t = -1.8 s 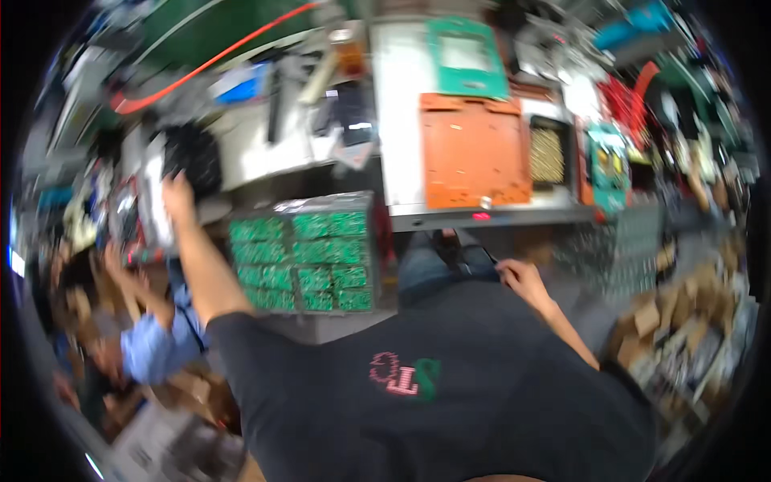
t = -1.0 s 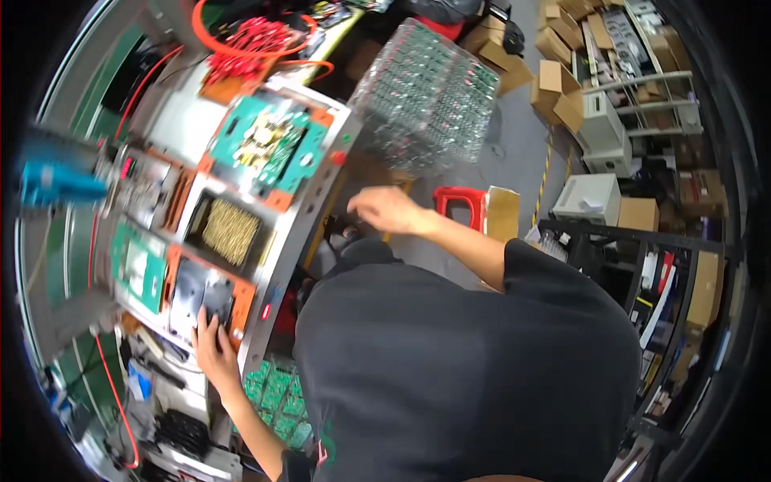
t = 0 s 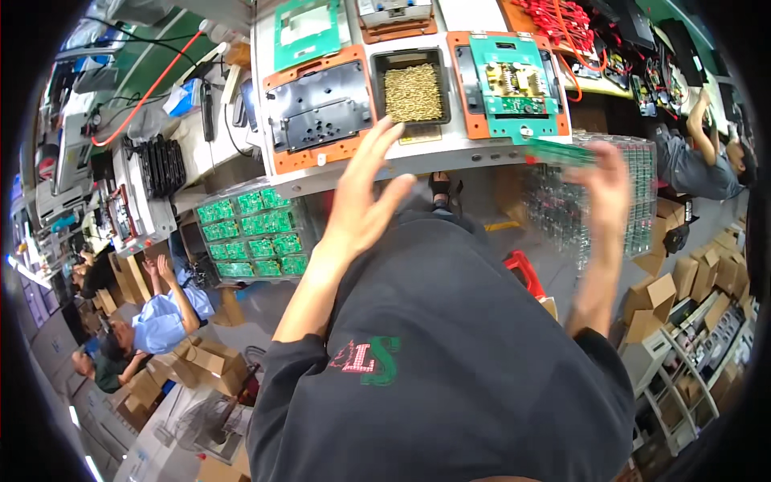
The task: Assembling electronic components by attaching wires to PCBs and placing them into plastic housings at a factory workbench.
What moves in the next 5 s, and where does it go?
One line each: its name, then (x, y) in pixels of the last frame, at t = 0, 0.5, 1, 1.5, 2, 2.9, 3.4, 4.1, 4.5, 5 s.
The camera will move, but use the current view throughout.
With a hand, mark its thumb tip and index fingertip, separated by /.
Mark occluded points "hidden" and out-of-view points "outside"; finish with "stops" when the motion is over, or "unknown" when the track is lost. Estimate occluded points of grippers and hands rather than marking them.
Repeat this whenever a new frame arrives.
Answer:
narrow green circuit board: (557, 152) (321, 128) stops
yellow power circuit board: hidden hidden hidden hidden hidden hidden (277, 193) (316, 104) (320, 107) (309, 33)
teal fixture lid: (306, 29) (306, 29) (306, 29) (306, 29) (321, 31) (323, 110) (312, 39) stops
left hand: (390, 167)/(393, 135) (303, 142)/(303, 123) (308, 146)/(307, 131) (312, 152)/(308, 134) (298, 143)/(303, 130) (332, 161)/(331, 149) (294, 186)/(271, 190) (300, 122)/(284, 104) (309, 124)/(300, 107) (298, 189)/(271, 170)
right hand: (586, 170)/(593, 146) (346, 128)/(335, 112) (351, 137)/(341, 127) (356, 138)/(344, 126) (342, 14)/(354, 11) (361, 141)/(355, 99) (359, 175)/(343, 165) (339, 113)/(332, 88) (339, 114)/(333, 91) (526, 133)/(529, 138)

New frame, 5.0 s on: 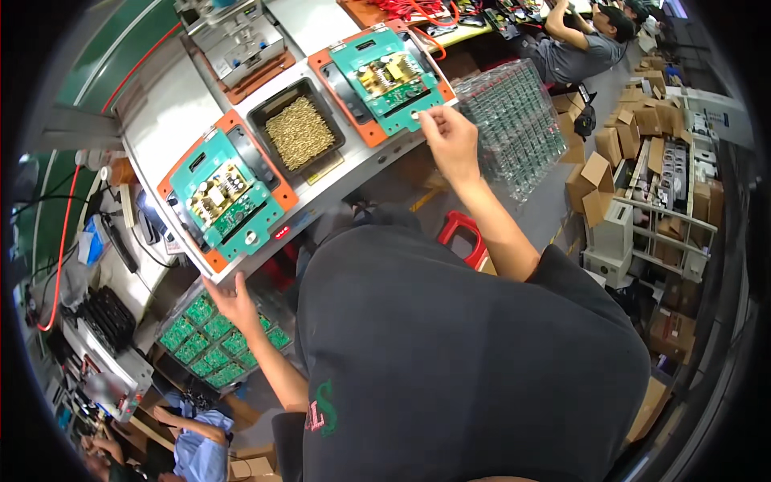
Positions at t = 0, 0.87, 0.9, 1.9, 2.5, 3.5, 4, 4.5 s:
teal fixture lid: (388, 80) (345, 0) outside stops
black housing with circuit boards: (387, 76) (387, 76) (387, 76) (384, 136) (373, 119) (379, 89) (388, 84) (402, 89)
short red wire: hidden hidden hidden outside outside (451, 29) stops
left hand: (238, 274)/(204, 270) (213, 262)/(188, 253) (219, 257)/(194, 246) (398, 157)/(352, 136) (399, 136)/(349, 123) (426, 99)/(409, 74) (430, 95)/(415, 72) (431, 97)/(417, 73)
right hand: (416, 118)/(421, 120) outside outside outside outside (462, 32)/(451, 36) (468, 27)/(456, 30) (467, 29)/(452, 28)

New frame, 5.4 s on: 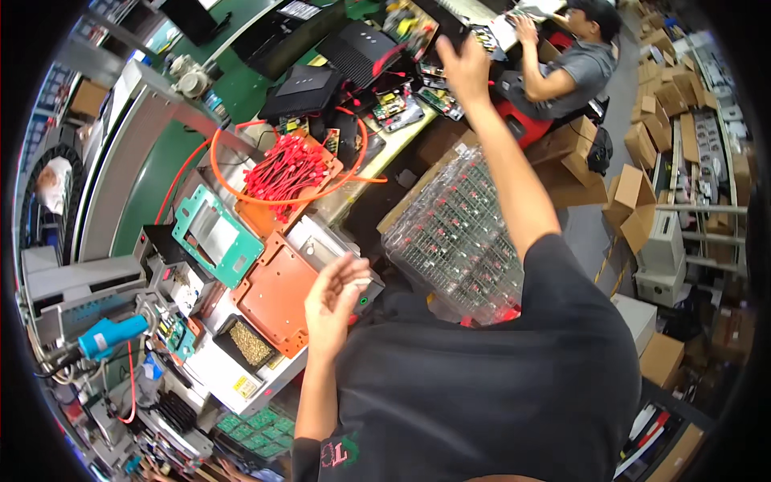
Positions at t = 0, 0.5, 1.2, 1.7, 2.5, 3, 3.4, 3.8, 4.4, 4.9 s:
teal fixture lid: (214, 235) (214, 235) (214, 235) (214, 235) (214, 235) (214, 235) (214, 235) (214, 235) (231, 257) (286, 303)
black plastic housing: hidden hidden (165, 402) (200, 367) (277, 282) (278, 303) stops
narrow green circuit board: hidden hidden hidden hidden (529, 211) (304, 323) (299, 313) (298, 315) stops
left hand: (353, 285)/(345, 253) (307, 350)/(291, 327) (175, 412)/(170, 418) (208, 409)/(193, 400) (283, 326)/(278, 313) (288, 328)/(291, 312) (297, 323)/(290, 313) (298, 327)/(291, 318) (275, 340)/(269, 327) (306, 340)/(289, 341)
right hand: (434, 44)/(441, 45) (428, 39)/(425, 19) (486, 227)/(488, 219) (467, 284)/(464, 276) (530, 212)/(533, 211) (320, 304)/(309, 299) (314, 303)/(299, 299) (318, 308)/(303, 305) (247, 219)/(244, 211) (331, 310)/(310, 285)

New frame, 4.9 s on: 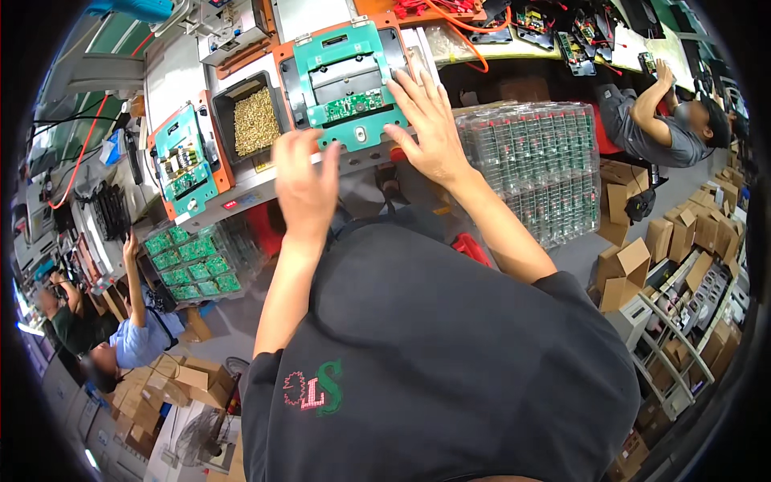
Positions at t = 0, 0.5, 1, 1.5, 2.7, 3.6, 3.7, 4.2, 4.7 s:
black plastic housing: (184, 159) (184, 159) (184, 159) (184, 159) (184, 159) (184, 159) (184, 159) (206, 143) (233, 182)
narrow green circuit board: (187, 180) (187, 180) (187, 180) (187, 180) (187, 180) (187, 180) (187, 180) (219, 164) (232, 227)
yellow power circuit board: (181, 159) (181, 159) (181, 159) (181, 159) (181, 159) (181, 159) (181, 159) (203, 144) (228, 195)
teal fixture lid: (183, 163) (183, 163) (183, 163) (183, 163) (183, 163) (199, 152) (179, 142) (166, 75) (166, 75)
teal fixture lid: (348, 87) (359, 80) (330, 13) stops
yellow power circuit board: hidden (181, 244) (171, 236) (158, 228) (327, 8) stops
left hand: (339, 143)/(319, 132) (385, 138)/(382, 129) (176, 223)/(168, 221) (158, 237)/(158, 229) (213, 148)/(203, 133) (189, 207)/(174, 196) (150, 181)/(137, 179) (134, 195)/(135, 187) (197, 219)/(207, 182)
right hand: (390, 129)/(393, 85) (411, 115)/(414, 71) (414, 157)/(421, 133) (224, 205)/(208, 197) (342, 179)/(357, 189) (259, 218)/(268, 218) (235, 212)/(239, 208) (199, 118)/(201, 114) outside

